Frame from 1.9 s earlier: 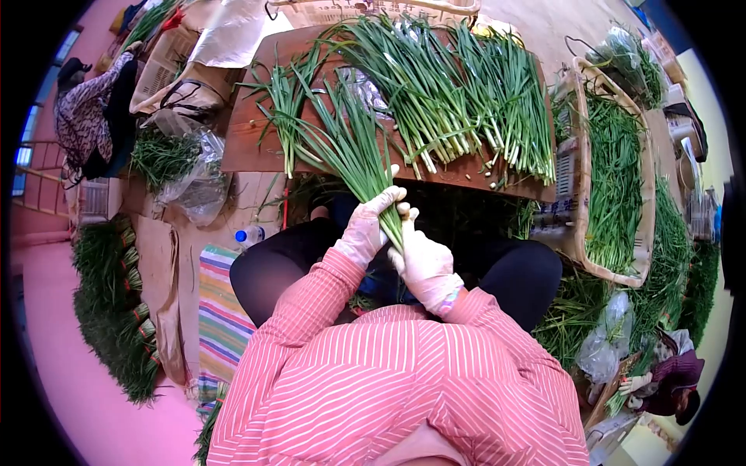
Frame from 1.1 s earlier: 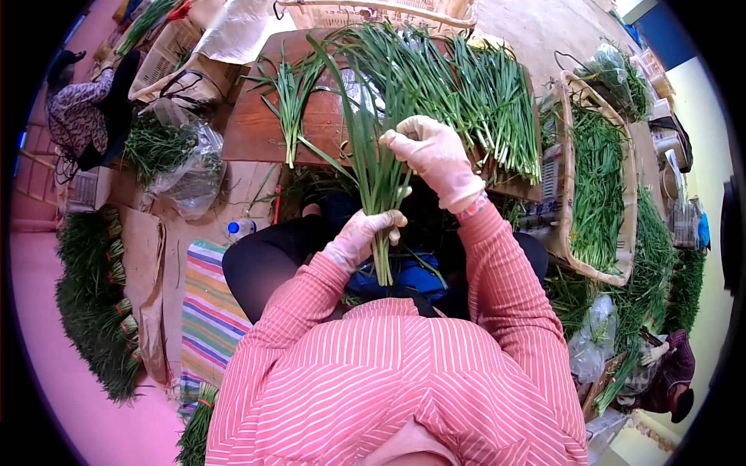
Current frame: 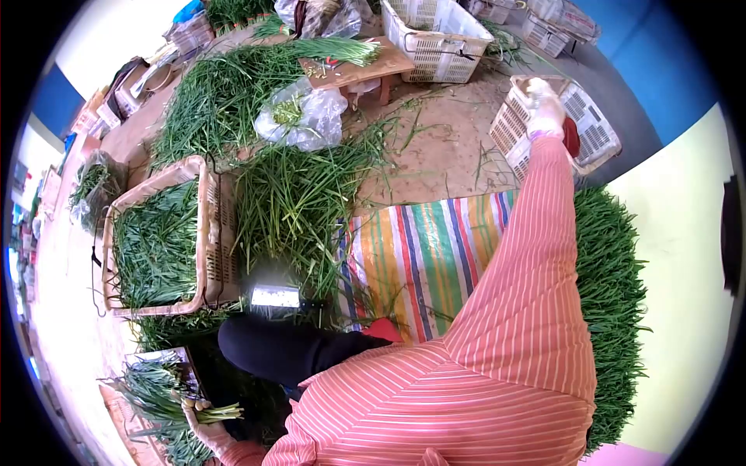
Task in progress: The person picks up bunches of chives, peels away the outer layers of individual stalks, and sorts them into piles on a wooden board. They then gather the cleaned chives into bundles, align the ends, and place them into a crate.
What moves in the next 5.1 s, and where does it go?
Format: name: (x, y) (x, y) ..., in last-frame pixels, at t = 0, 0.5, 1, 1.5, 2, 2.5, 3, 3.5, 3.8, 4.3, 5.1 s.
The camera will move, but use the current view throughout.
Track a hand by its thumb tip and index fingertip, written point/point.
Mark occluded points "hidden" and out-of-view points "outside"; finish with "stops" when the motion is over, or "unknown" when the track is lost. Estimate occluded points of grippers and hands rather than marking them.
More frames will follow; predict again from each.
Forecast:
bunch of green chives: (175, 408) (179, 423) (215, 455) (233, 458) outside outside outside outside outside stops
bunch of green chives: hidden hidden hidden hidden hidden hidden hidden hidden hidden (216, 459) outside
left hand: (182, 406)/(183, 398) (201, 419)/(192, 400) (231, 447)/(233, 438) (256, 454)/(245, 444) outside outside outside outside outside outside outside
right hand: (536, 79)/(530, 77) (189, 324)/(180, 317) (196, 454)/(172, 448) (212, 462)/(208, 453) (172, 385)/(153, 377) outside (272, 457)/(273, 456) (265, 453)/(260, 448) (231, 451)/(228, 441) (234, 454)/(230, 444) (224, 449)/(223, 437)

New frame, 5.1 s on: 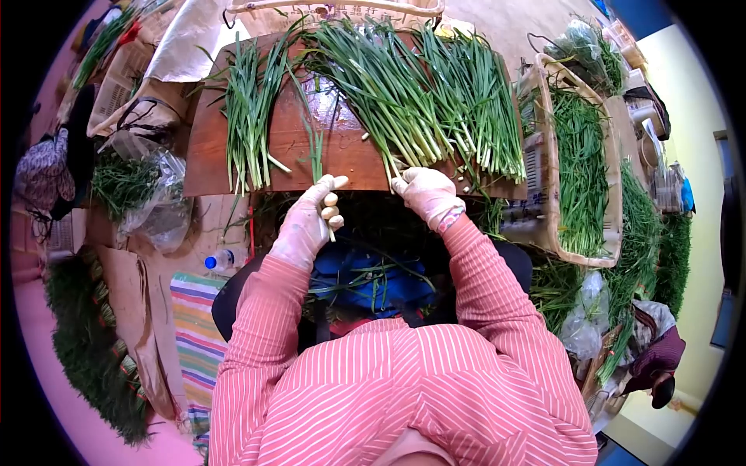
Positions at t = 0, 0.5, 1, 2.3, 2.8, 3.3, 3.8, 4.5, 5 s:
bunch of green chives: (316, 157) (346, 167) (295, 173) (263, 158) (277, 166) (286, 162) (318, 167) (294, 166) (299, 164)
left hand: (326, 175)/(343, 179) (357, 192)/(372, 199) (307, 184)/(328, 182) (293, 165)/(318, 155) (298, 162)/(318, 159) (315, 166)/(332, 163) (348, 182)/(371, 184) (329, 163)/(346, 166) (330, 177)/(343, 185)
right hand: (391, 182)/(406, 188) (353, 229)/(356, 227) (371, 193)/(388, 192) (407, 199)/(421, 198) (384, 203)/(395, 210) (391, 138)/(395, 139) (354, 211)/(356, 214) (401, 211)/(412, 203) (398, 159)/(415, 160)

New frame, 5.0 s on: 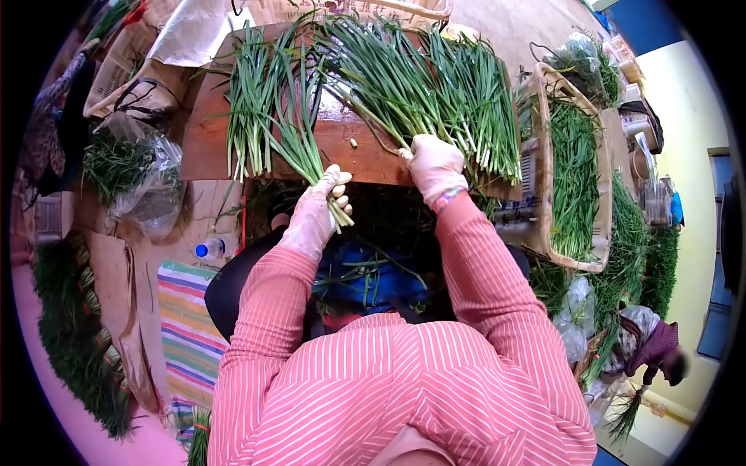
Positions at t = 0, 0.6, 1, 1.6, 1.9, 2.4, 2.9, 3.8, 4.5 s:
bunch of green chives: (303, 151) (327, 158) (294, 151) (317, 160) (307, 155) (286, 146) (299, 151) (321, 158) (350, 145)
yellowed chive leaf: hidden (369, 133) (369, 133) (369, 133) (369, 133) (369, 133) (388, 176) hidden hidden
left hand: (334, 166)/(345, 175) (356, 176)/(372, 178) (326, 152)/(340, 152) (348, 172)/(364, 176) (335, 170)/(356, 169) (306, 155)/(323, 143) unknown
right hand: (401, 153)/(418, 155) (364, 205)/(365, 209) (420, 234)/(435, 237) (362, 205)/(368, 194) (401, 182)/(395, 188) (411, 185)/(423, 185) (407, 240)/(407, 238) (355, 231)/(368, 230) (349, 177)/(362, 174)

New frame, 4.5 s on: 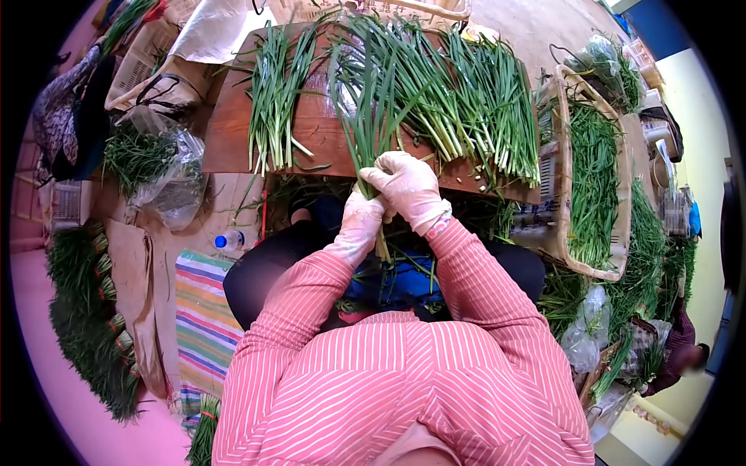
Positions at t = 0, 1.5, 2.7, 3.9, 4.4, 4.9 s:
bunch of green chives: (368, 142) (356, 83) (285, 86) (282, 100) (282, 100) hidden
bunch of green chives: hidden hidden hidden (357, 143) (344, 133) (343, 142)
left hand: (391, 189)/(385, 179) (383, 120)/(379, 104) (300, 112)/(250, 87) (361, 158)/(375, 160) (372, 153)/(383, 159) (369, 156)/(381, 165)
right hand: (367, 174)/(380, 172) (362, 152)/(376, 140) (389, 172)/(395, 169) (386, 237)/(390, 246) (402, 163)/(413, 166) (405, 220)/(413, 223)

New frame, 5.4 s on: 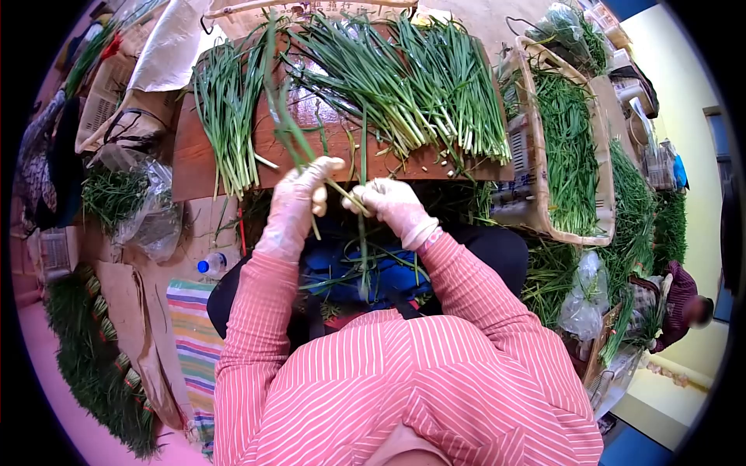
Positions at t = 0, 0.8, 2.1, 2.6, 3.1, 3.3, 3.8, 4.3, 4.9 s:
bunch of green chives: (298, 146) (312, 154) (318, 184) (321, 185) (321, 196) (275, 200) (288, 152) (311, 159) (286, 153)
left hand: (324, 158)/(336, 167) (326, 161)/(350, 166) (337, 201)/(353, 202) (342, 213)/(352, 215) (333, 236)/(340, 242) (277, 246)/(301, 245) (317, 167)/(335, 166) (336, 180)/(351, 182) (322, 167)/(329, 171)
right hand: (356, 189)/(355, 204) (379, 197)/(392, 200) (383, 207)/(386, 194) (382, 146)/(389, 140) (390, 157)/(383, 154) (462, 175)/(473, 175) (395, 160)/(408, 160) (356, 198)/(359, 210) (333, 202)/(340, 199)

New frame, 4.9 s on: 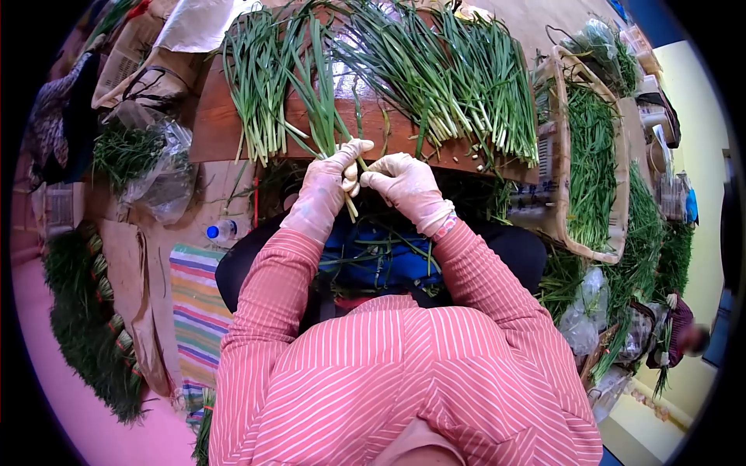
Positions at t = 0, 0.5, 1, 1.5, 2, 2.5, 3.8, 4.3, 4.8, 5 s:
bunch of green chives: (323, 122) (326, 128) (296, 122) (328, 131) (307, 121) (301, 113) (266, 110) (263, 123) (280, 126) (275, 115)
single chive stalk: hidden hidden hidden hidden hidden hidden (384, 116) (384, 116) (384, 114) (395, 101)
left hand: (359, 142)/(365, 147) (361, 147)/(370, 155) (332, 129)/(344, 138) (356, 144)/(368, 153) (332, 138)/(348, 140) (342, 134)/(359, 124) (306, 122)/(324, 110) (304, 130)/(321, 116) (320, 134)/(333, 122) (320, 137)/(332, 115)
right hand: (365, 179)/(371, 177) (369, 180)/(376, 178) (416, 208)/(423, 208) (362, 192)/(363, 200) (406, 156)/(411, 158) (445, 111)/(466, 108) (408, 198)/(409, 187) (423, 216)/(415, 208) (402, 158)/(416, 150) (409, 157)/(415, 160)

